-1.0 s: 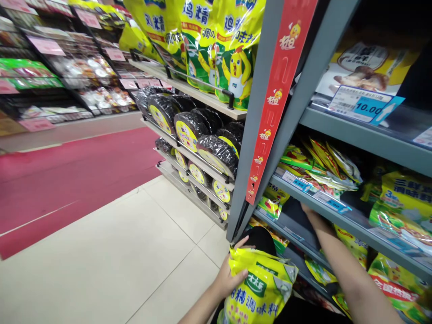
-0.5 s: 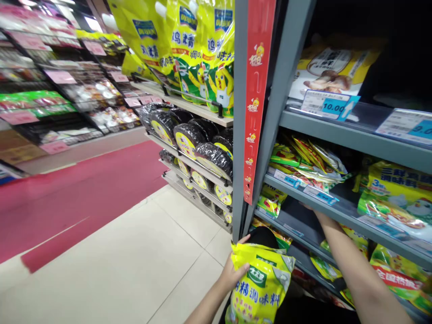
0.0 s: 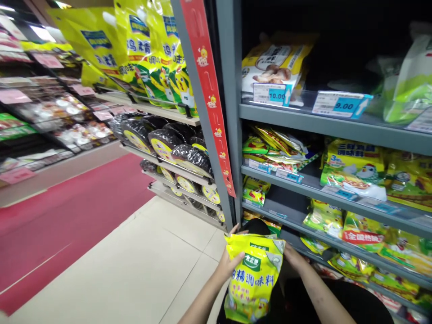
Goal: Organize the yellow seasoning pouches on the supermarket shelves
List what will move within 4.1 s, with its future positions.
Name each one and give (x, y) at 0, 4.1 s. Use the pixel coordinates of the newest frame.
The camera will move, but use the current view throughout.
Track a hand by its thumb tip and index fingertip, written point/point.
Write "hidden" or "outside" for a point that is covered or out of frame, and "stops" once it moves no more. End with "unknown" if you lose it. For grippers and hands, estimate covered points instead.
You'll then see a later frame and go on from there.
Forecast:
left hand: (243, 252)/(241, 229) (249, 261)/(250, 257)
right hand: (277, 244)/(264, 243) (285, 247)/(276, 247)

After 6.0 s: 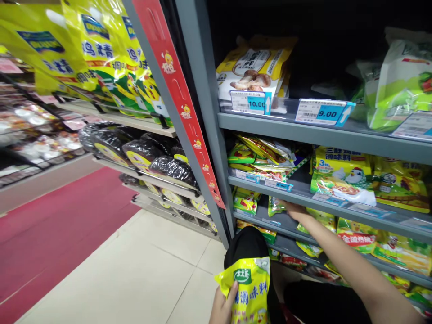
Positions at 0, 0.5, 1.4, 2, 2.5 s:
yellow chicken seasoning pouch: (246, 292) (244, 287) (287, 212) stops
left hand: (237, 280)/(239, 277) (238, 295)/(237, 282) (284, 200)/(281, 198) (280, 204)/(275, 204) (282, 206)/(273, 204)
right hand: (279, 201)/(281, 196) (281, 211)/(284, 208) (301, 230)/(309, 215) (319, 278)/(321, 260) (304, 283)/(299, 278)

